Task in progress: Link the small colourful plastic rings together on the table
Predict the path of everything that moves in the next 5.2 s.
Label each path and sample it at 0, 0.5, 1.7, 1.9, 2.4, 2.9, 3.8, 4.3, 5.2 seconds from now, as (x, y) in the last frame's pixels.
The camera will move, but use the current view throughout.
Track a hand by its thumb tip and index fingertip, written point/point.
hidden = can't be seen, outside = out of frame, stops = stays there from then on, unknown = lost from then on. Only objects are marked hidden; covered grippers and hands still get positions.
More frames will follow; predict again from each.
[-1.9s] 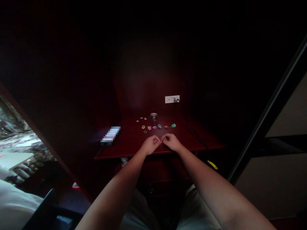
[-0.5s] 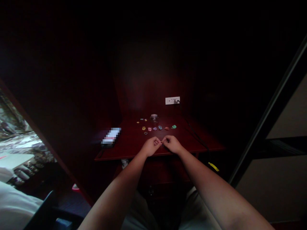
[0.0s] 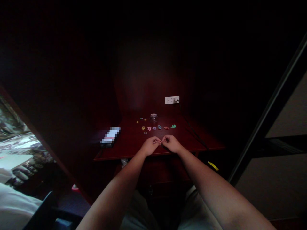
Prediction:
small red ring: (161, 142) (161, 142) (161, 141) (159, 138) (167, 127) (166, 128) hidden hidden hidden
small yellow ring: (137, 122) (137, 122) (137, 122) (137, 122) (137, 122) (137, 122) (137, 122) (138, 125) (156, 123)
left hand: (160, 143)/(161, 143) (161, 144)/(161, 144) (161, 142)/(159, 142) (160, 138)/(158, 139) (167, 125)/(166, 126) (163, 121)/(161, 122) (138, 123)/(138, 123) (139, 125)/(138, 125) (156, 125)/(156, 123)
right hand: (162, 143)/(163, 144) (162, 143)/(162, 144) (161, 142)/(163, 145) (166, 142)/(168, 145) (174, 143)/(176, 145) (175, 145)/(176, 147) (176, 148)/(177, 150) (175, 145)/(176, 148) (157, 123)/(156, 123)

